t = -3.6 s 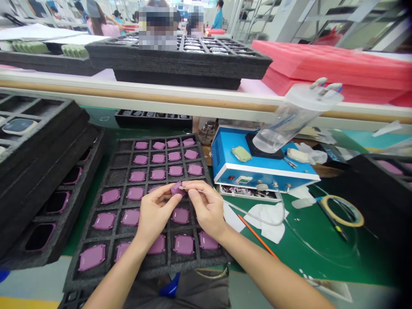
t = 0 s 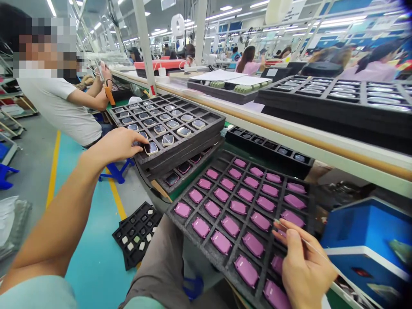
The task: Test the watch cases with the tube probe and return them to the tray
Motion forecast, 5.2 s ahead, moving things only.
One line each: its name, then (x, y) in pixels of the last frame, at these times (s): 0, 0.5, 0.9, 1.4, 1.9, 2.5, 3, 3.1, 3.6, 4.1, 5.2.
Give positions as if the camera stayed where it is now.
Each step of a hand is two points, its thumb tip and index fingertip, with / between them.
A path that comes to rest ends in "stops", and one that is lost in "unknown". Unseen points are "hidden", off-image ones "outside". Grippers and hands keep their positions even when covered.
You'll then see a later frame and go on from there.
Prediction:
clear tube probe with metal tip: (299, 239) (299, 237) (297, 244) (305, 245) (301, 231) (302, 231) (302, 232) (302, 232) (303, 229) (306, 229) (307, 229)
purple watch case: (172, 179) (175, 179) (178, 179) (230, 189) (270, 216) (273, 214) (274, 215) (273, 215) (274, 213) stops
left hand: (139, 145)/(146, 142) (175, 186)/(176, 187) (174, 183)/(176, 181) (225, 196)/(233, 190) (276, 224)/(273, 213) (280, 223)/(277, 212) (280, 224)/(278, 212) (279, 223)/(278, 212) (282, 221)/(277, 209) (285, 220)/(275, 207) (282, 220)/(272, 206)
right hand: (290, 228)/(282, 224) (292, 229)/(283, 226) (289, 234)/(284, 231) (297, 236)/(290, 227) (294, 225)/(283, 218) (294, 225)/(284, 219) (295, 225)/(284, 219) (294, 225)/(284, 219) (295, 222)/(285, 217) stops

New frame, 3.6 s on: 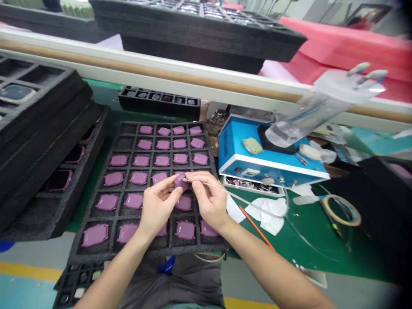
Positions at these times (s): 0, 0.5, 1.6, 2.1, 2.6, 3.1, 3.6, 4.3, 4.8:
clear tube probe with metal tip: (202, 184) (203, 183) (204, 182) (203, 182) (204, 182) (208, 188) (203, 192) (203, 193) (207, 184)
purple watch case: (182, 182) (182, 180) (181, 181) (181, 180) (182, 180) (166, 172) (147, 161) (125, 149) (125, 149)
purple watch case: (59, 179) (59, 179) (59, 179) (59, 179) (59, 179) (59, 179) (59, 179) (128, 179) (178, 179)
left hand: (188, 187)/(183, 175) (189, 185)/(182, 173) (188, 186)/(181, 173) (188, 186)/(181, 174) (188, 185)/(181, 173) (158, 173)/(165, 160) (125, 158)/(131, 152) (58, 197)/(67, 194) (182, 185)/(178, 175)

